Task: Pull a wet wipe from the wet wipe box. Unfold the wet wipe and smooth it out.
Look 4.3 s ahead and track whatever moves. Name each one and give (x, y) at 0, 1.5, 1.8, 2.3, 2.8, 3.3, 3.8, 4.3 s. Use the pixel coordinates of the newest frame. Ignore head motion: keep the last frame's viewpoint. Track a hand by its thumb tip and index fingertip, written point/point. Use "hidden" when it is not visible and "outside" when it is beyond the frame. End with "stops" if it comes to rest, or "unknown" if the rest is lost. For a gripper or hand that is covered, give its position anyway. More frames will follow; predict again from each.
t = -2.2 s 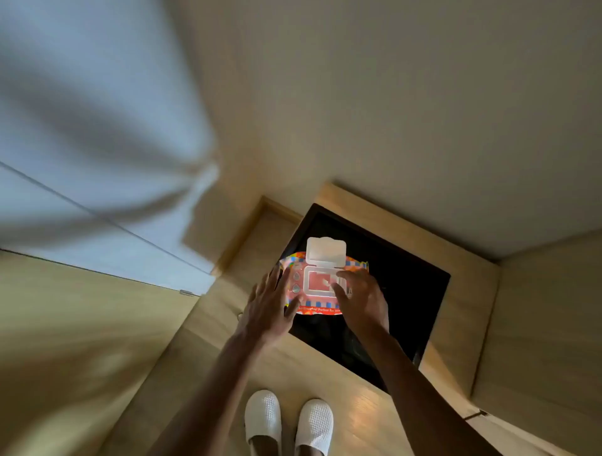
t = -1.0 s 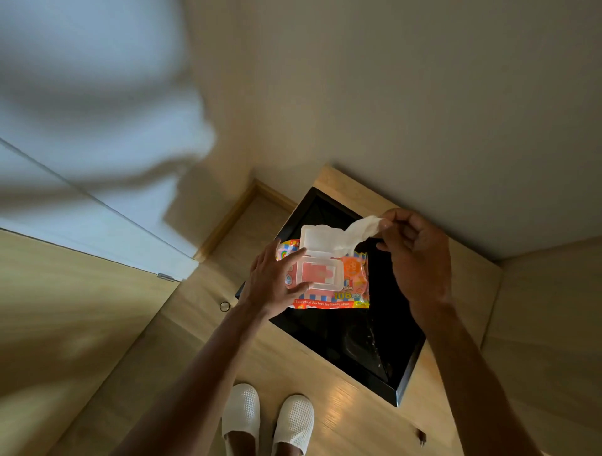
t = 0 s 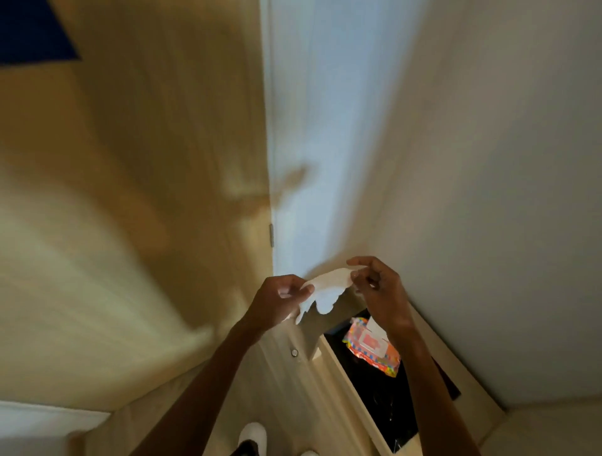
white wet wipe: (325, 288) outside outside outside outside outside outside outside
left hand: (312, 288)/(310, 295) outside outside outside outside outside outside outside
right hand: (355, 277)/(348, 266) outside outside outside outside outside outside outside

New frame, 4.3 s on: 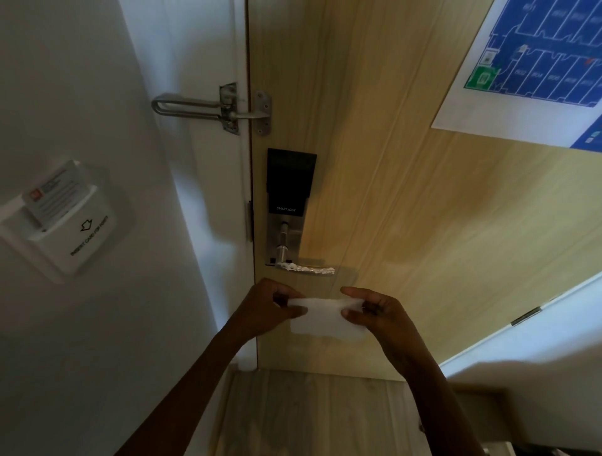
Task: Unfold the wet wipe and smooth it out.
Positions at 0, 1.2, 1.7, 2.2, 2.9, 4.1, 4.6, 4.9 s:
white wet wipe: (326, 318) (322, 313) (324, 314) (329, 312) (325, 323) (328, 322) (356, 298) (334, 261)
left hand: (303, 309)/(306, 296) (305, 306)/(303, 300) (304, 313)/(304, 309) (314, 304)/(318, 302) (317, 308)/(318, 302) (313, 311)/(316, 303) (280, 278)/(283, 278) (274, 254)/(287, 258)
right hand: (344, 315)/(341, 290) (341, 307)/(335, 295) (345, 304)/(338, 289) (349, 296)/(339, 283) (344, 311)/(349, 290) (329, 311)/(330, 310) (366, 291)/(358, 280) (338, 265)/(329, 245)

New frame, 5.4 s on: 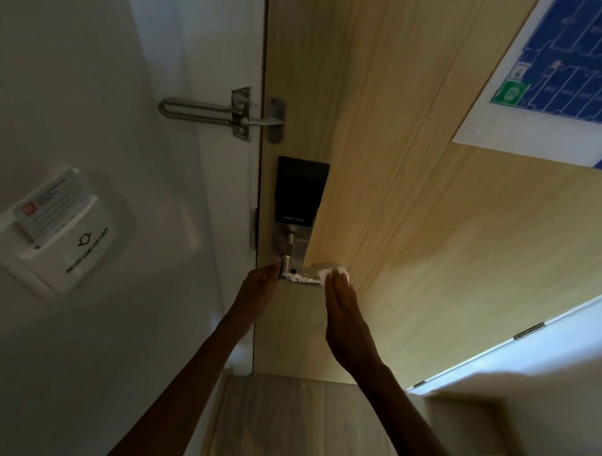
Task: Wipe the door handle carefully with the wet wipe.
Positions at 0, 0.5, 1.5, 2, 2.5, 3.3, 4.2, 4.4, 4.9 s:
white wet wipe: (333, 275) (332, 276) (336, 288) (328, 282) (327, 274) (319, 289) (327, 282) (316, 282) (298, 284)
left hand: (278, 264)/(289, 276) (279, 263)/(288, 279) (285, 263)/(286, 286) (280, 263)/(280, 287) (278, 264)/(289, 273) (278, 263)/(287, 272) (278, 263)/(287, 275) (279, 263)/(290, 275) (278, 259)/(292, 269)
right hand: (340, 313)/(333, 275) (343, 320)/(334, 278) (345, 281)/(330, 282) (339, 282)/(323, 276) (334, 267)/(323, 266) (325, 286)/(323, 268) (326, 283)/(324, 268) (314, 288)/(311, 269) (308, 299)/(301, 271)

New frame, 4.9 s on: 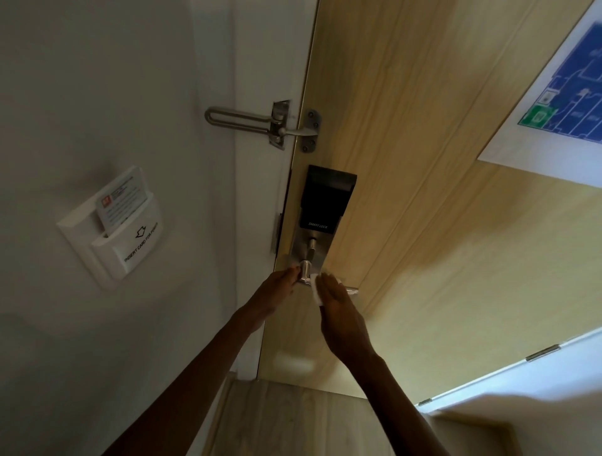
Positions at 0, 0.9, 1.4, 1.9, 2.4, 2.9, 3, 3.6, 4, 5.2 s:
white wet wipe: (317, 290) (348, 282) (304, 289) (321, 296) (334, 297) (343, 299) (351, 301) (357, 293) (359, 303) (326, 287)
left hand: (301, 263)/(313, 274) (281, 251)/(300, 265) (274, 242)/(301, 265) (279, 245)/(303, 266) (282, 248)/(304, 268) stops
right hand: (326, 305)/(320, 276) (349, 281)/(340, 269) (315, 312)/(305, 275) (345, 317)/(321, 284) (353, 319)/(330, 286) (362, 325)/(342, 291) (368, 325)/(349, 291) (356, 302)/(354, 278) (364, 298)/(353, 289) (330, 296)/(328, 274)

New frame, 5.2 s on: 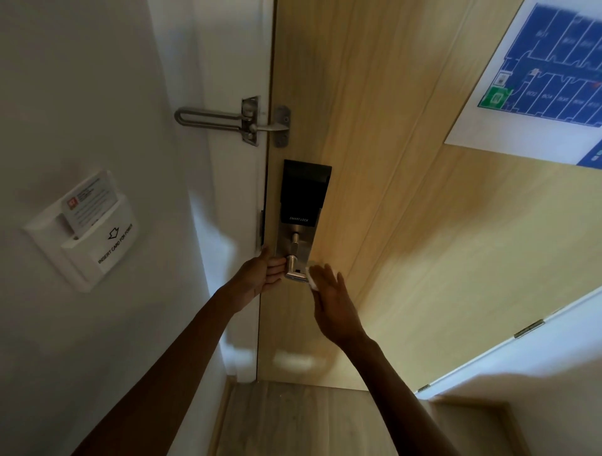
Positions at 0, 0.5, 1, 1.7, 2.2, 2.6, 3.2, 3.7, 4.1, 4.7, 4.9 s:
white wet wipe: (311, 279) (291, 277) (286, 283) (290, 272) (295, 279) (308, 287) (315, 281) (323, 281) (330, 283) stops
right hand: (316, 288)/(313, 267) (292, 289)/(291, 269) (277, 289)/(287, 266) (287, 289)/(296, 279) (297, 279)/(302, 272) (307, 271)/(311, 281) (320, 267)/(323, 268) (330, 266)/(334, 266) (334, 267)/(336, 261) (337, 287)/(339, 283) (335, 288)/(337, 284)

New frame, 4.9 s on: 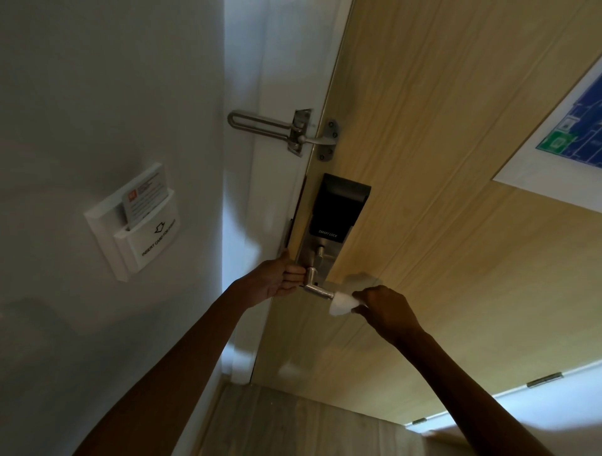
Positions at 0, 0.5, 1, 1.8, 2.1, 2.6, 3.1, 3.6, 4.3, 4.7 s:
white wet wipe: (343, 303) (332, 300) (331, 299) (329, 297) (322, 298) (309, 284) (335, 296) (388, 302) (363, 309) (345, 271)
right hand: (353, 307)/(354, 304) (328, 306)/(336, 282) (332, 302)/(330, 294) (325, 302)/(324, 298) (316, 288)/(320, 299) (309, 292)/(311, 292) (335, 304)/(336, 293) (389, 291)/(378, 299) (368, 301)/(362, 299) (350, 272)/(343, 268)

